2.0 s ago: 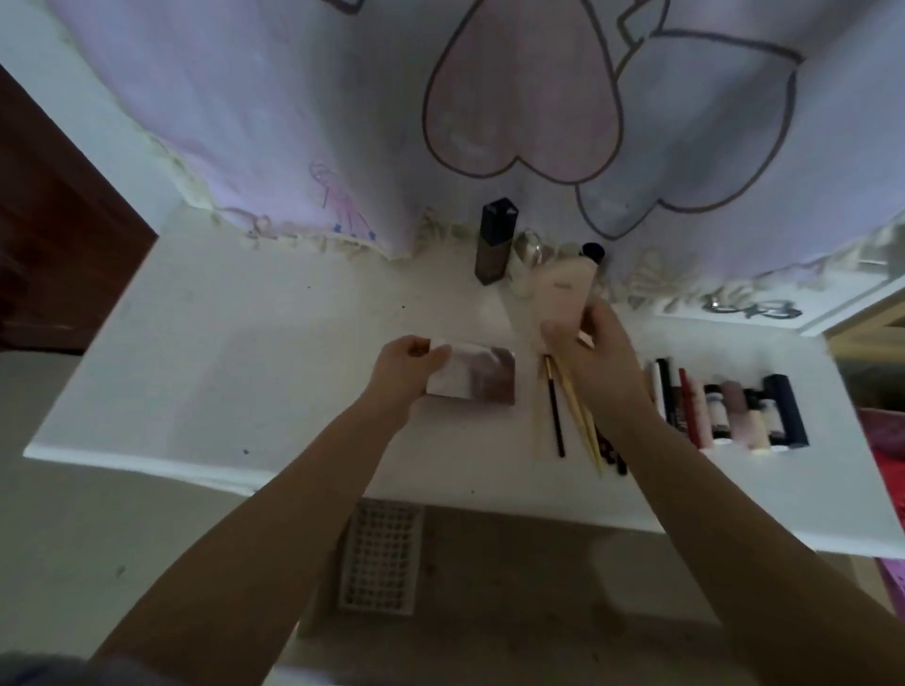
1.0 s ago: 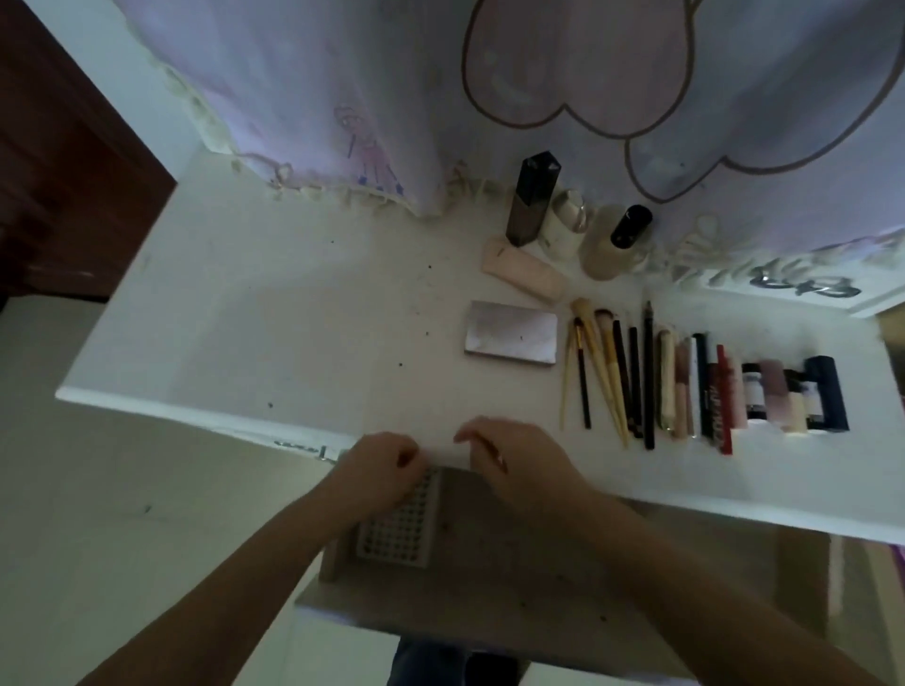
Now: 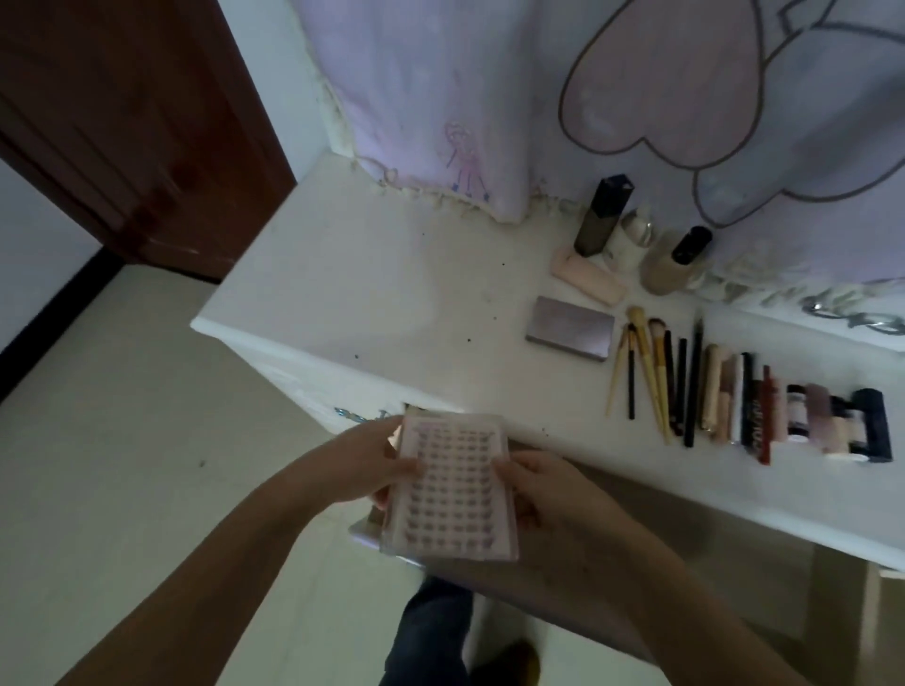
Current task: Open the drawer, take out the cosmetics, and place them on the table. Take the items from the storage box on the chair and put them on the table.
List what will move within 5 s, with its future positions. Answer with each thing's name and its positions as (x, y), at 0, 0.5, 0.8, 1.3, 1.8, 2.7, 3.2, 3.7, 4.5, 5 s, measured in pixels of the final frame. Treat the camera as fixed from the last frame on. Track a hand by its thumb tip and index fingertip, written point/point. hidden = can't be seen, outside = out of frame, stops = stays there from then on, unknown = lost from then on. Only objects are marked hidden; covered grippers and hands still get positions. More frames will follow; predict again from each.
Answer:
clear false eyelash tray: (451, 487) (495, 264) (501, 268) (503, 268) (503, 268) (503, 268) (503, 268) (503, 268) hidden hidden
wooden drawer with lilac front: (665, 580) (665, 580) (665, 580) (665, 580) (620, 601) (625, 497) (688, 522) (688, 522) (688, 522) hidden
left hand: (423, 465)/(434, 433) (462, 255)/(461, 234) (476, 262)/(466, 260) (501, 474)/(508, 485) (502, 576)/(517, 574) (547, 432)/(541, 441) (625, 459)/(632, 475) (719, 554)/(729, 481) outside unknown
right hand: (493, 459)/(475, 481) (526, 258)/(528, 251) (529, 267)/(537, 267) (588, 505)/(577, 512) (652, 618)/(628, 607) (680, 517)/(674, 501) (732, 493)/(717, 505) (785, 588)/(865, 553) outside unknown

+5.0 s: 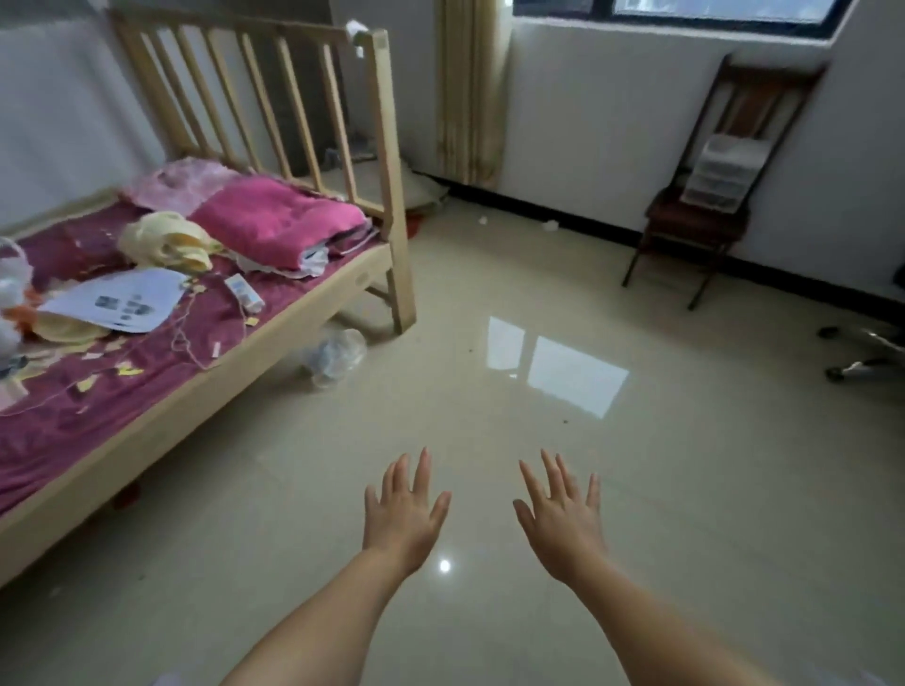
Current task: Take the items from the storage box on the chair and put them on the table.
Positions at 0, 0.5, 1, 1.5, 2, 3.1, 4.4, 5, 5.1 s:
small round white-rimmed cosmetic jar: hidden hidden hidden (730, 134) (730, 134) (725, 130) (728, 112) (677, 134) (675, 144)
pink square blush compact: hidden hidden hidden hidden (776, 95) (738, 108) (741, 82) (719, 91) (725, 98)
small white square compact: hidden hidden hidden hidden hidden (718, 146) (712, 123) (674, 140) (677, 150)
left hand: (445, 488)/(422, 444) (644, 393)/(630, 359) (713, 296)/(702, 275) (785, 240)/(771, 232) (761, 181)/(749, 178) (714, 142)/(713, 146) (719, 124)/(709, 118) (681, 139)/(665, 135) (683, 149)/(666, 145)
right hand: (516, 495)/(525, 454) (705, 415)/(715, 395) (773, 321)/(785, 312) (831, 252)/(833, 247) (796, 187)/(797, 186) (729, 140)/(722, 143) (725, 122)/(720, 119) (682, 136)/(671, 134) (681, 145)/(670, 143)

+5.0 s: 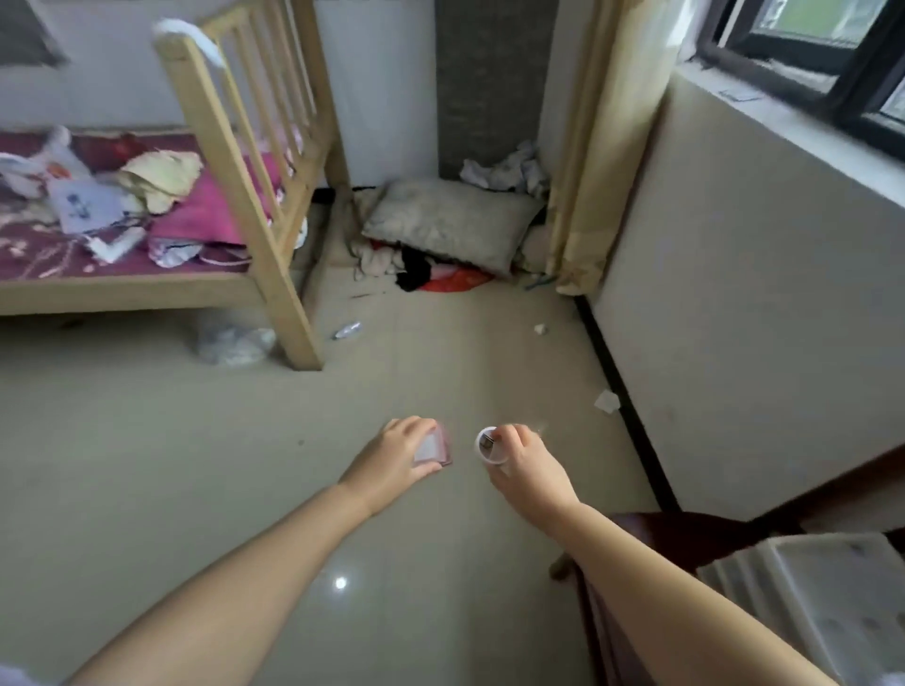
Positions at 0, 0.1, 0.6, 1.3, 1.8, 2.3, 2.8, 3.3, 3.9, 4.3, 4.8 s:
small round white-rimmed cosmetic jar: (492, 444) (413, 458) outside outside outside outside outside outside outside outside outside
pink square blush compact: (441, 446) (339, 470) outside outside outside outside outside outside outside outside outside
small white square compact: (428, 447) (342, 468) outside outside outside outside outside outside outside outside outside
left hand: (441, 459)/(432, 421) (354, 480)/(348, 439) outside outside outside outside outside outside outside outside outside
right hand: (495, 458)/(496, 433) (412, 470)/(418, 446) outside outside outside outside outside outside outside outside outside

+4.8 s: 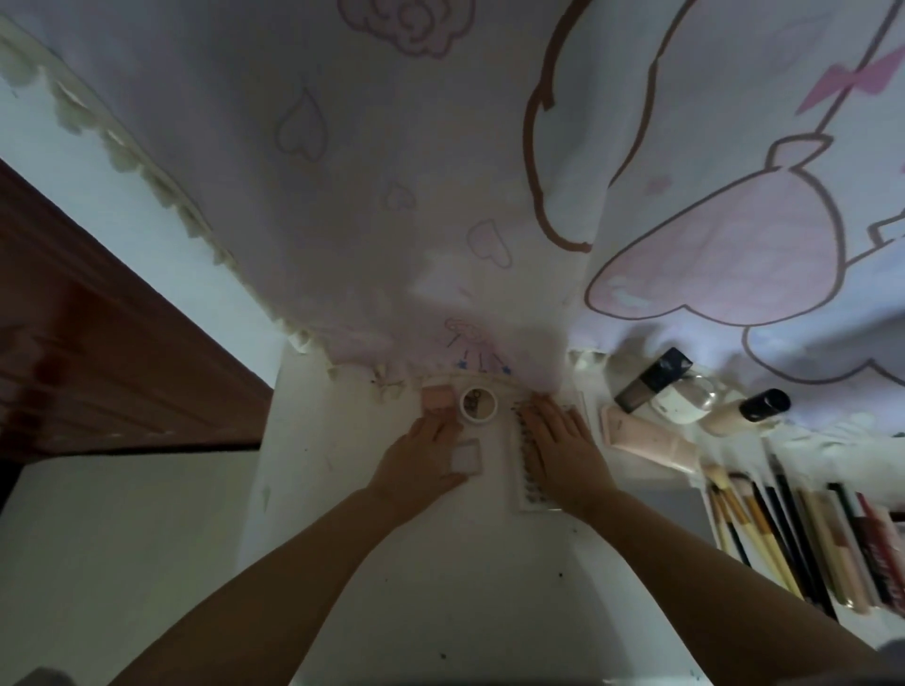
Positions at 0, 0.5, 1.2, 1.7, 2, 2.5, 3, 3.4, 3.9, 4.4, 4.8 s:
left hand: (467, 471)/(460, 419) (582, 475)/(584, 437) outside unknown
right hand: (528, 440)/(526, 414) (621, 495)/(635, 468) outside unknown

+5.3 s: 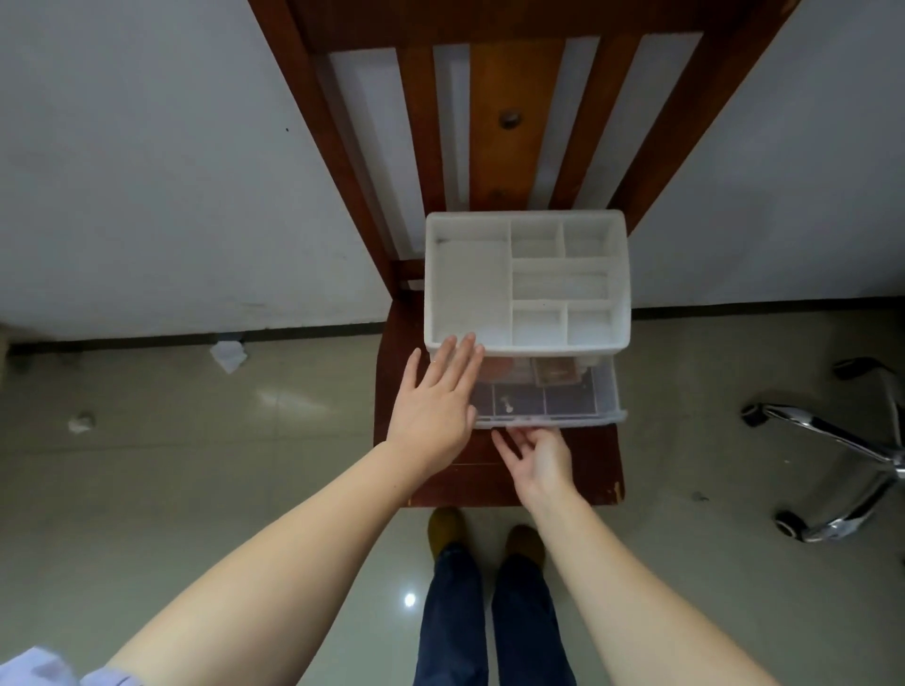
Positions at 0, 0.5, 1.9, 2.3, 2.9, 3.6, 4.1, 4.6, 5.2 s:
clear plastic organizer drawer: (537, 400) (525, 414) (527, 393) (519, 375) hidden hidden hidden hidden hidden
rounded pink compact: (495, 368) (495, 368) (489, 456) (484, 401) (365, 500) outside hidden hidden hidden
clear square eyeshadow case: (557, 371) (557, 371) (569, 451) (567, 407) (450, 448) outside hidden hidden hidden
left hand: (469, 396)/(477, 339) (479, 421)/(499, 377) (503, 478)/(485, 408) (495, 425)/(473, 347) (396, 531)/(331, 449) outside unknown
right hand: (519, 435)/(521, 412) (567, 433)/(543, 434) (558, 466)/(557, 397) (556, 421)/(557, 349) (457, 472)/(440, 420) outside unknown

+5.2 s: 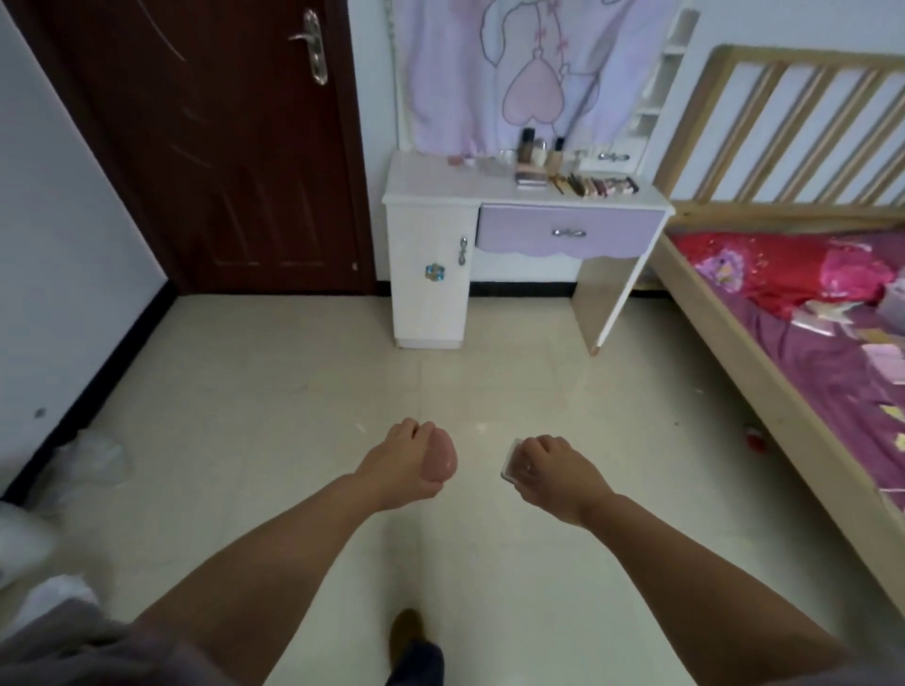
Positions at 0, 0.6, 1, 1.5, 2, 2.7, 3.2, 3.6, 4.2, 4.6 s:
rounded pink compact: (438, 455) (434, 279) (449, 223) (473, 184) (485, 192) (483, 173) (481, 158) hidden hidden hidden
clear square eyeshadow case: (518, 464) (483, 281) (493, 219) (499, 188) (500, 185) (504, 184) (504, 184) hidden hidden hidden
left hand: (442, 481)/(433, 423) (437, 287)/(431, 259) (453, 226)/(447, 206) (471, 190)/(473, 176) (485, 194)/(484, 181) (502, 149)/(507, 141) (529, 216)/(548, 210) (511, 300)/(542, 300) (381, 529)/(418, 568) outside
right hand: (516, 479)/(523, 452) (482, 290)/(488, 278) (492, 226)/(497, 219) (497, 190)/(502, 190) (500, 187)/(499, 184) (516, 155)/(528, 149) (542, 235)/(567, 235) (495, 331)/(522, 345) (308, 563)/(303, 625) outside

